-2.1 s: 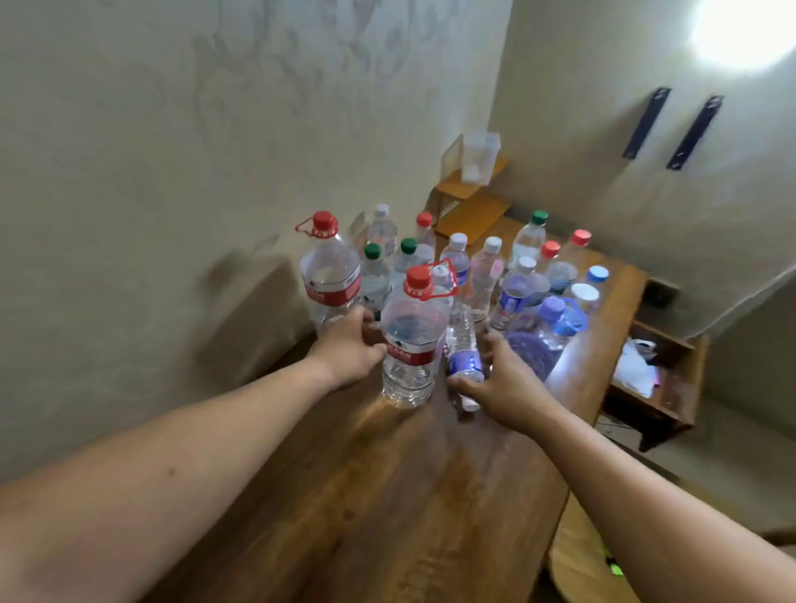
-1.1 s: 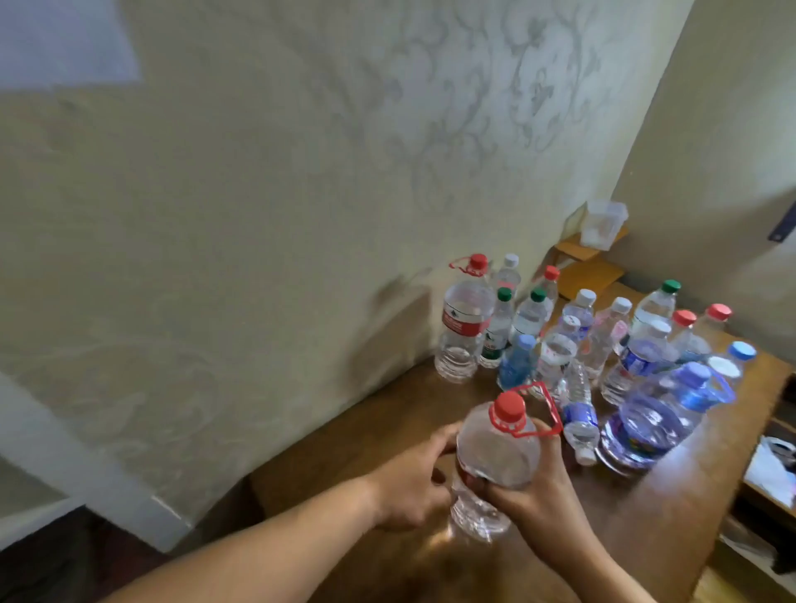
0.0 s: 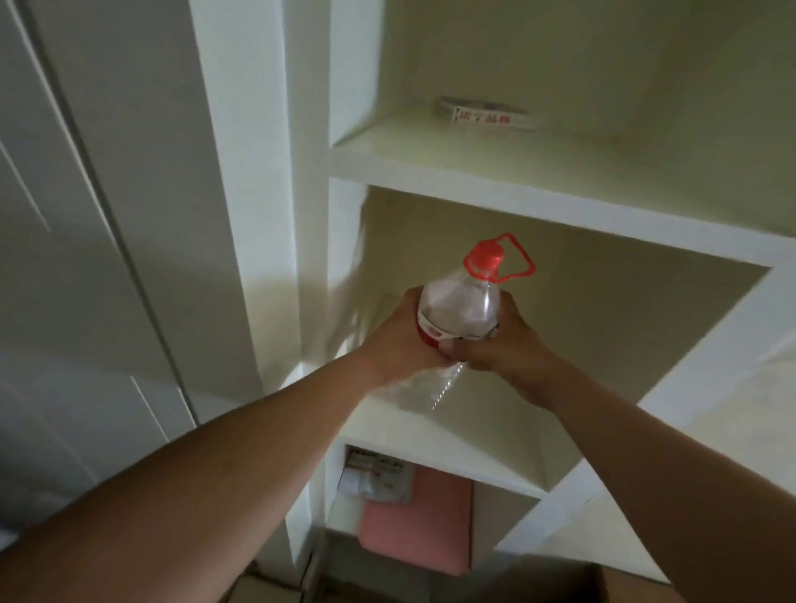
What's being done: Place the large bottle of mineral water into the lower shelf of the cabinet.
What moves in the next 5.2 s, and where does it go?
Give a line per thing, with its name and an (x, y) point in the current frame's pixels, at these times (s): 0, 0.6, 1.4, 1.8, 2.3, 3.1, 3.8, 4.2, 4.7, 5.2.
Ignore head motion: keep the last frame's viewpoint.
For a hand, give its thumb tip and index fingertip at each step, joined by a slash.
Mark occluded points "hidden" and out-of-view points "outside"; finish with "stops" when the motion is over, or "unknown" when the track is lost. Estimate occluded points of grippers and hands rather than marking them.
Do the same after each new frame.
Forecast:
large clear water bottle with red cap and label: (455, 323) (434, 294) (413, 242) stops
left hand: (460, 362)/(454, 304) (421, 365)/(394, 332) (400, 326)/(388, 307) (406, 332)/(406, 322) (440, 397)/(443, 404) outside outside outside outside outside/(738, 543)
right hand: (440, 353)/(458, 296) (422, 362)/(447, 337) (409, 327)/(422, 311) (410, 336)/(425, 314) (468, 405)/(477, 397) outside outside outside outside outside

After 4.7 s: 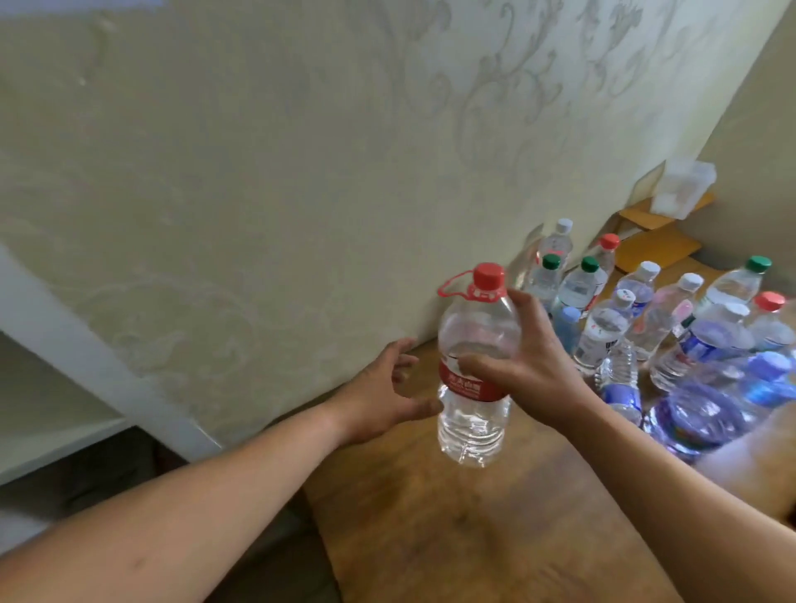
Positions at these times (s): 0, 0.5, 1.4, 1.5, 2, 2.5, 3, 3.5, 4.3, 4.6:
large clear water bottle with red cap and label: (478, 368) outside outside outside outside outside stops
left hand: (444, 407)/(416, 338) (50, 508)/(50, 384) outside outside outside outside outside outside (467, 402)/(474, 383) (585, 400)/(587, 380)
right hand: (462, 365)/(492, 293) outside outside outside outside/(29, 314) (4, 322)/(36, 290) (19, 357)/(61, 325) (101, 539)/(106, 528) (528, 473)/(536, 465) (655, 462)/(667, 454)

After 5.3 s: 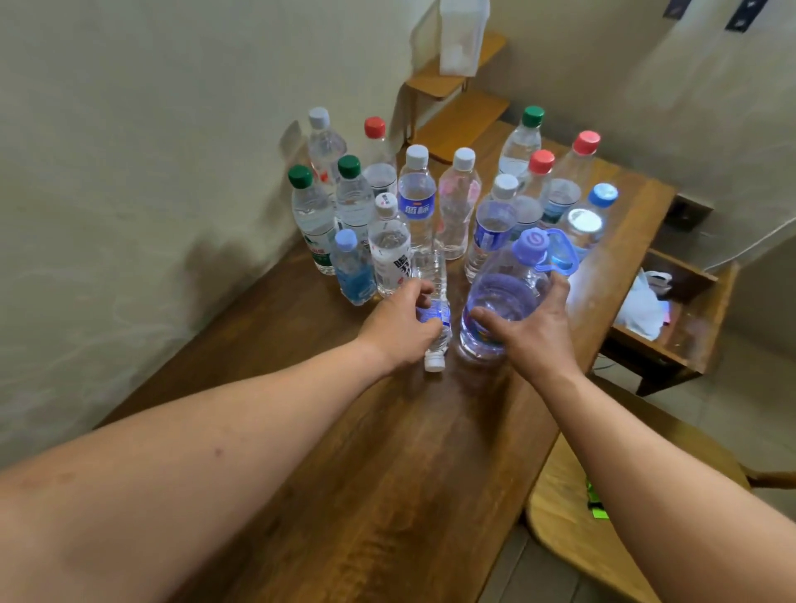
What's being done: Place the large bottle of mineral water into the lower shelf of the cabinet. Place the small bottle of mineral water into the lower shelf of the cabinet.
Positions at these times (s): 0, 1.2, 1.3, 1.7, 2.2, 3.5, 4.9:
large purple-tinted water bottle with handle: (505, 298) outside hidden outside outside outside hidden
left hand: (438, 322)/(432, 292) outside unknown
right hand: (473, 314)/(537, 272) outside outside outside outside outside (352, 448)/(365, 436)

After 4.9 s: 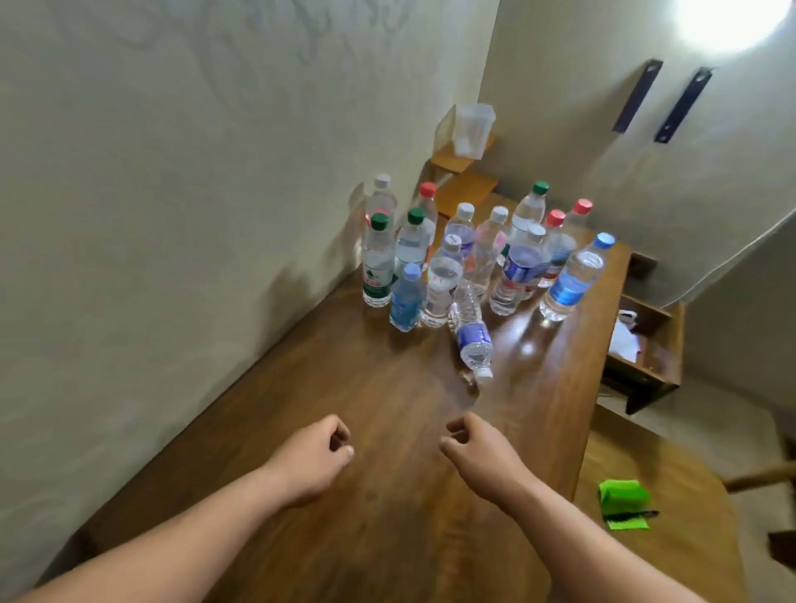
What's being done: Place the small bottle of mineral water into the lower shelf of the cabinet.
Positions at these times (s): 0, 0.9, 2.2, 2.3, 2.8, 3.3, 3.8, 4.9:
left hand: (353, 446)/(350, 438) (453, 351)/(447, 340) unknown
right hand: (442, 439)/(446, 432) (465, 345)/(488, 319) unknown

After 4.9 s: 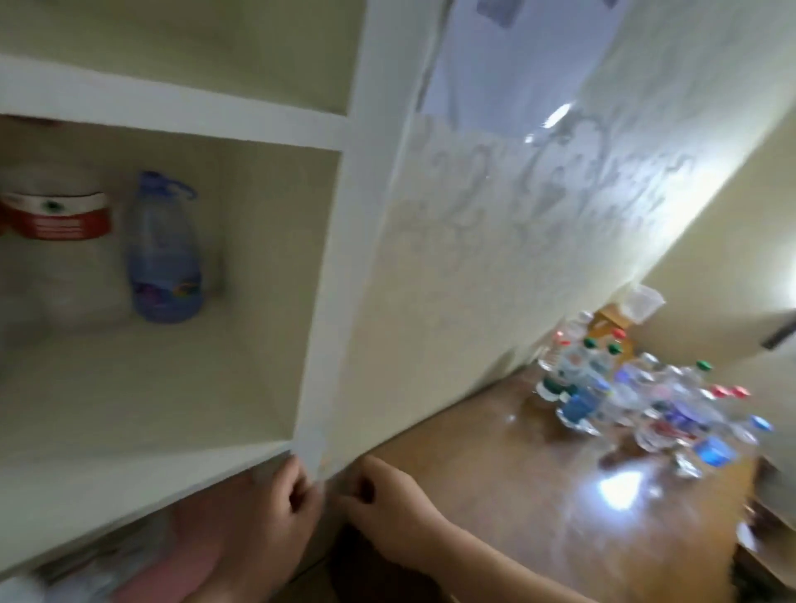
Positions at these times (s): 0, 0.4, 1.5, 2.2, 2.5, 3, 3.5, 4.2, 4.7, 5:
small water bottle with white cap and white label: (616, 403) (616, 403) (631, 408) (595, 416) (401, 454) (92, 383) (34, 312) (13, 298) (30, 307) (30, 307)
left hand: (318, 495)/(295, 509) (470, 468)/(460, 474) (617, 430)/(613, 424) (601, 454)/(590, 420) (400, 485)/(367, 445) (146, 406)/(96, 387) (74, 351)/(1, 319) (64, 360)/(33, 347) (135, 392)/(117, 403) (364, 450)/(341, 462)
right hand: (341, 504)/(360, 500) (534, 525)/(547, 526) (616, 409)/(631, 399) (568, 432)/(577, 407) (382, 508)/(388, 432) (157, 434)/(145, 396) (74, 376)/(82, 346) (81, 369)/(80, 314) (166, 401)/(175, 385) (393, 467)/(400, 452)

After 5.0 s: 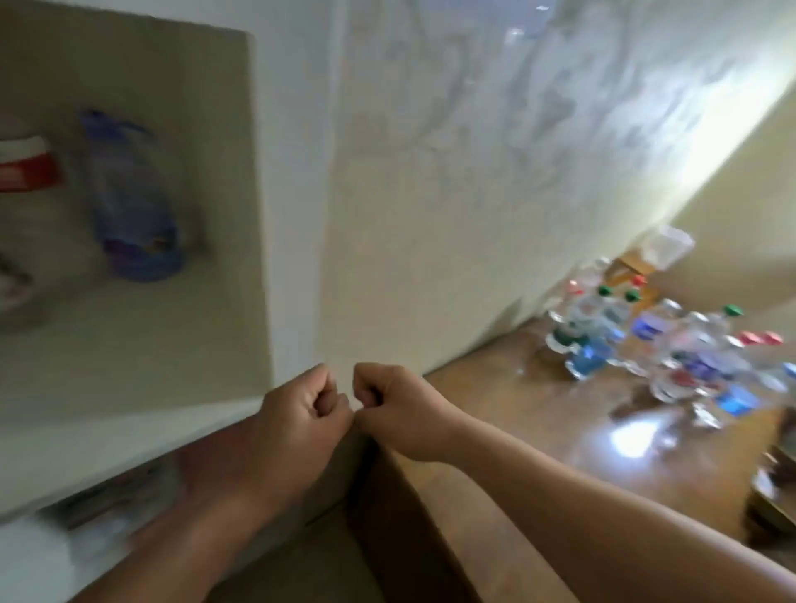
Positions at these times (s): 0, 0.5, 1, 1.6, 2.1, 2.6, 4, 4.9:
small water bottle with blue cap and light blue label: (744, 397) (744, 397) (744, 397) (760, 424) (665, 398) (296, 427) (26, 246) (24, 240)
left hand: (339, 405)/(311, 419) (585, 407)/(579, 402) (737, 407)/(733, 382) (733, 434)/(724, 410) (654, 433)/(656, 401) (307, 471)/(296, 408) (70, 321)/(65, 326) (280, 448)/(245, 456)
right hand: (372, 423)/(376, 408) (634, 451)/(647, 441) (737, 408)/(764, 416) (738, 420)/(767, 414) (640, 417)/(660, 387) (302, 463)/(287, 412) (74, 309)/(105, 283) (282, 442)/(310, 448)

